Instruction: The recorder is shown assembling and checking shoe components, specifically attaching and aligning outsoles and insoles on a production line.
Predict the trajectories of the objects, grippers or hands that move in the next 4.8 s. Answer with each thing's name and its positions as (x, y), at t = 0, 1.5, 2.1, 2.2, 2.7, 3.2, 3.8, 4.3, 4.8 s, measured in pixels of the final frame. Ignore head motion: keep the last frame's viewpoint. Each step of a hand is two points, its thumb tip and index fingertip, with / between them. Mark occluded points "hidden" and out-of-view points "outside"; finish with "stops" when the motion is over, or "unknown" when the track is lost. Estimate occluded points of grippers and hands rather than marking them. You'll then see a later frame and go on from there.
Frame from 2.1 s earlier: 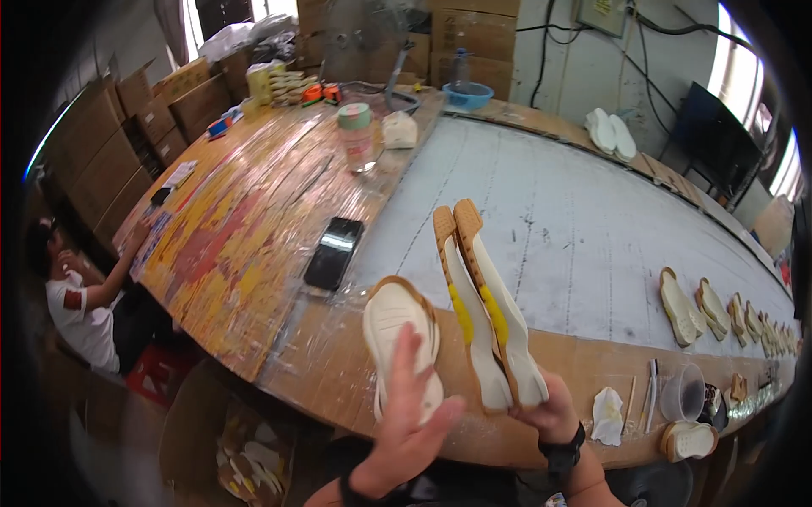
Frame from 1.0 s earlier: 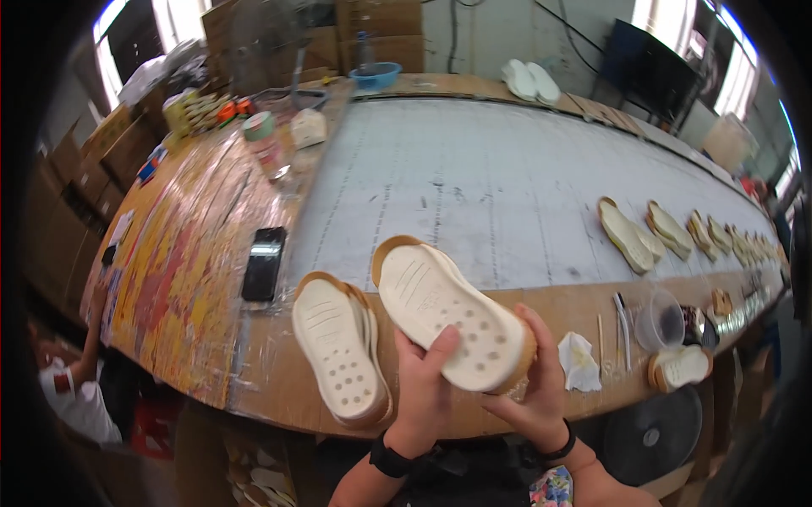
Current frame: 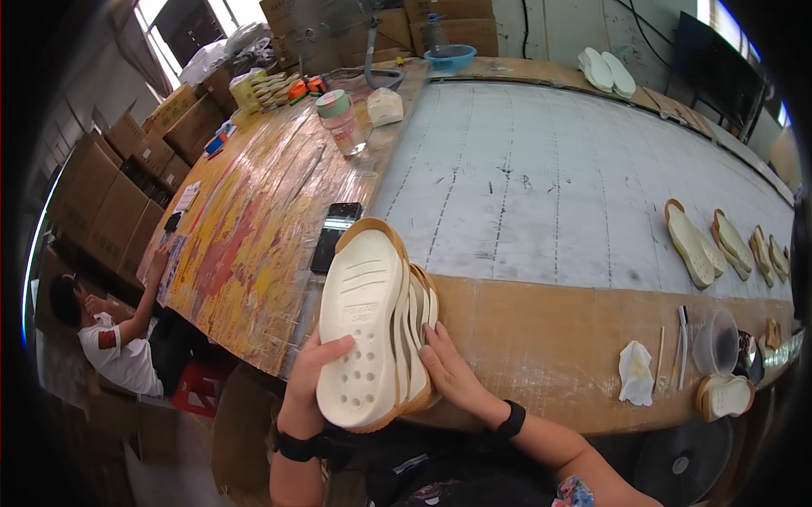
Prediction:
pair of cream and tan shoe soles: (368, 323) (270, 487) (251, 442) (251, 442) hidden hidden hidden hidden hidden
stack of cream and tan shoe soles: (417, 340) (252, 455) (222, 438) (222, 438) hidden hidden hidden hidden hidden
pair of cream and tan shoe soles: (693, 243) (693, 243) (693, 243) (693, 243) (693, 243) (629, 233) (630, 223) (645, 230) (610, 208)
left hand: (352, 341)/(357, 311) (312, 483)/(315, 470) (300, 464)/(304, 464) (316, 456)/(318, 457) (283, 373)/(285, 370) (349, 348)/(346, 348) (348, 347)/(345, 345) (356, 349)/(353, 347) (366, 348)/(366, 346)
right hand: (422, 353)/(430, 325) (287, 464)/(253, 435) (283, 436)/(271, 421) (304, 436)/(299, 425) (354, 366)/(353, 357) (652, 248)/(663, 255) (669, 230)/(669, 239) (677, 242)/(679, 253) (626, 226)/(634, 226)

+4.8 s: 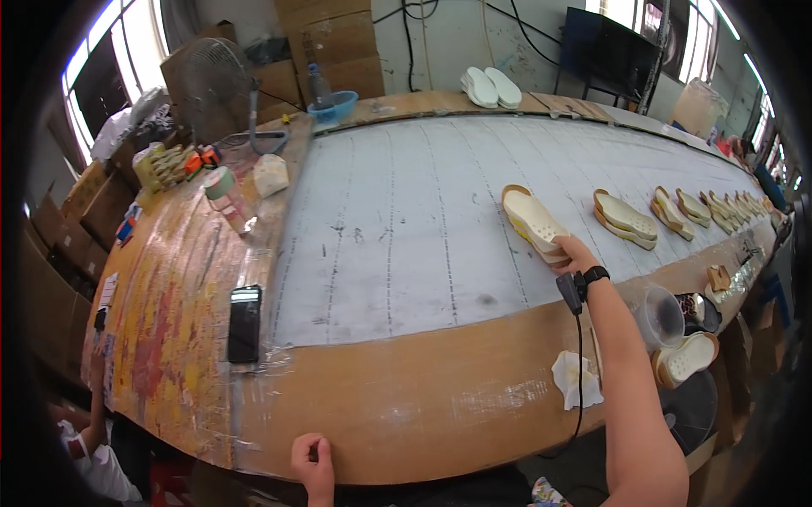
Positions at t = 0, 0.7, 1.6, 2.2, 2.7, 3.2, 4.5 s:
pair of cream and tan shoe soles: (537, 226) (334, 427) (360, 431) (351, 441) (335, 430) (311, 444) (354, 415)
left hand: (322, 440)/(321, 437) (398, 439)/(382, 402) (405, 450)/(365, 408) (387, 435)/(374, 407) (356, 434)/(359, 405) (321, 442)/(358, 421) (328, 418)/(315, 397)
right hand: (554, 237)/(561, 234) (427, 450)/(416, 390) (422, 448)/(408, 393) (403, 430)/(402, 383) (395, 441)/(398, 385) outside/(395, 450) (393, 325)/(392, 323)

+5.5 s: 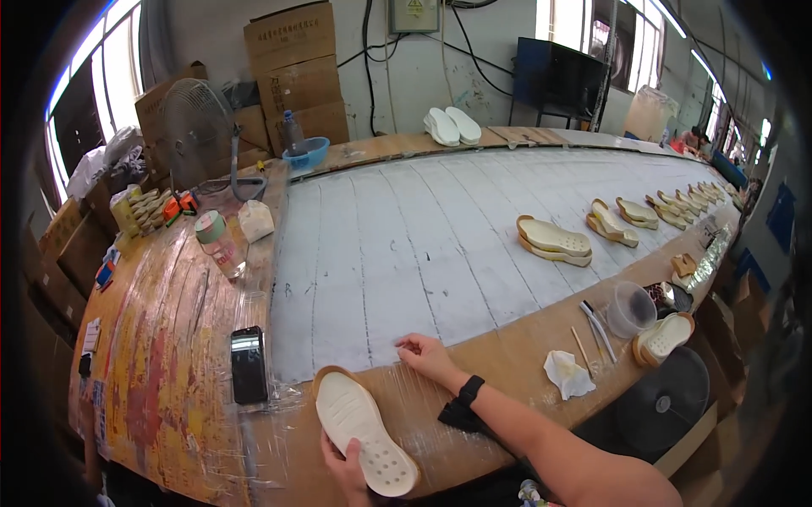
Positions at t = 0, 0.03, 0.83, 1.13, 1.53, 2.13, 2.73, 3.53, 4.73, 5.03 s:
pair of cream and tan shoe soles: (554, 241) (554, 241) (554, 241) (554, 241) (554, 241) (554, 241) (554, 241) (554, 241) (520, 249) (520, 253)
left hand: (356, 442)/(329, 424) (356, 442)/(330, 424) (357, 440)/(334, 423) (360, 442)/(337, 428) (357, 444)/(335, 429) (356, 446)/(329, 432) (361, 447)/(342, 433) stops
right hand: (403, 354)/(399, 349) (404, 353)/(398, 345) (409, 360)/(398, 341) (411, 362)/(401, 343) (410, 362)/(397, 352) (412, 368)/(397, 360) (412, 368)/(398, 361) (413, 367)/(399, 361) (558, 249)/(563, 250) (556, 252)/(559, 253)

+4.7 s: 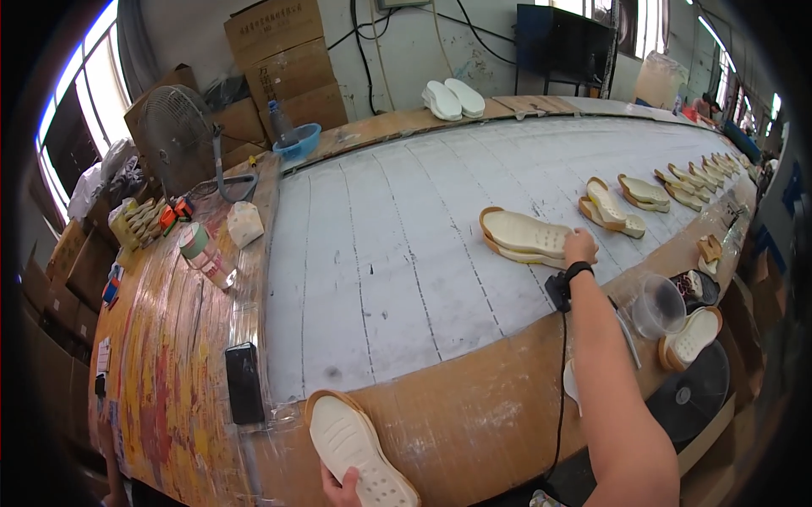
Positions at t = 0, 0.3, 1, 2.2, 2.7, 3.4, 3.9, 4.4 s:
pair of cream and tan shoe soles: (358, 454) (357, 454) (368, 448) (368, 448) (368, 448) (339, 488) outside outside
pair of cream and tan shoe soles: (528, 237) (528, 240) (375, 394) outside outside outside outside hidden
left hand: (352, 468)/(337, 452) (351, 467)/(338, 452) (353, 475)/(305, 443) (323, 475)/(318, 447) (323, 505)/(317, 472) outside/(334, 496) outside unknown
right hand: (571, 232)/(577, 232) (570, 234)/(573, 235) (459, 401)/(427, 400) outside/(390, 441) outside/(385, 457) outside/(350, 501) outside outside/(347, 496)

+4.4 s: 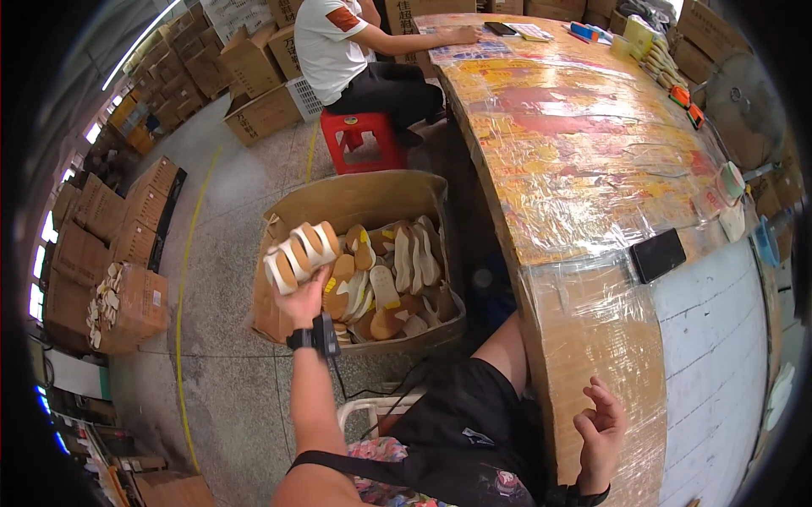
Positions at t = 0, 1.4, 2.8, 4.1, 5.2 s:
left hand: (272, 275)/(290, 254) (618, 304)/(623, 298) (620, 317)/(625, 311) (631, 345)/(618, 363) (623, 329)/(620, 355)
right hand: (579, 418)/(594, 388) (661, 351)/(669, 344) (666, 362)/(671, 351) (677, 374)/(665, 364) outside

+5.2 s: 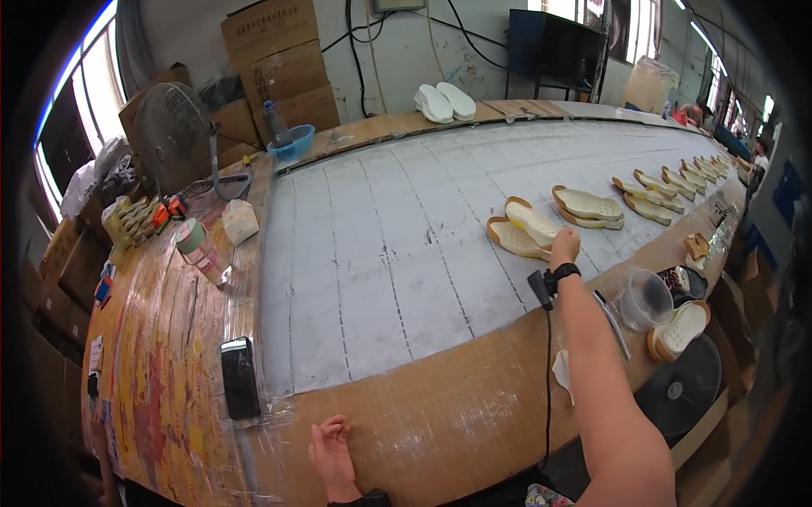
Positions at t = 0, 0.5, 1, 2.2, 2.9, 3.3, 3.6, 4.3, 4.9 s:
pair of cream and tan shoe soles: (528, 229) (532, 238) (503, 244) (382, 442) (335, 459) (388, 444) (411, 460) (399, 452) outside
left hand: (311, 427)/(337, 431) (313, 428)/(338, 431) (318, 424)/(342, 423) (436, 461)/(362, 439) (353, 474)/(364, 447) (407, 484)/(349, 454) (373, 479)/(369, 460) (383, 470)/(353, 441) outside
right hand: (564, 229)/(564, 229) (568, 228)/(565, 228) (516, 258)/(515, 254) unknown

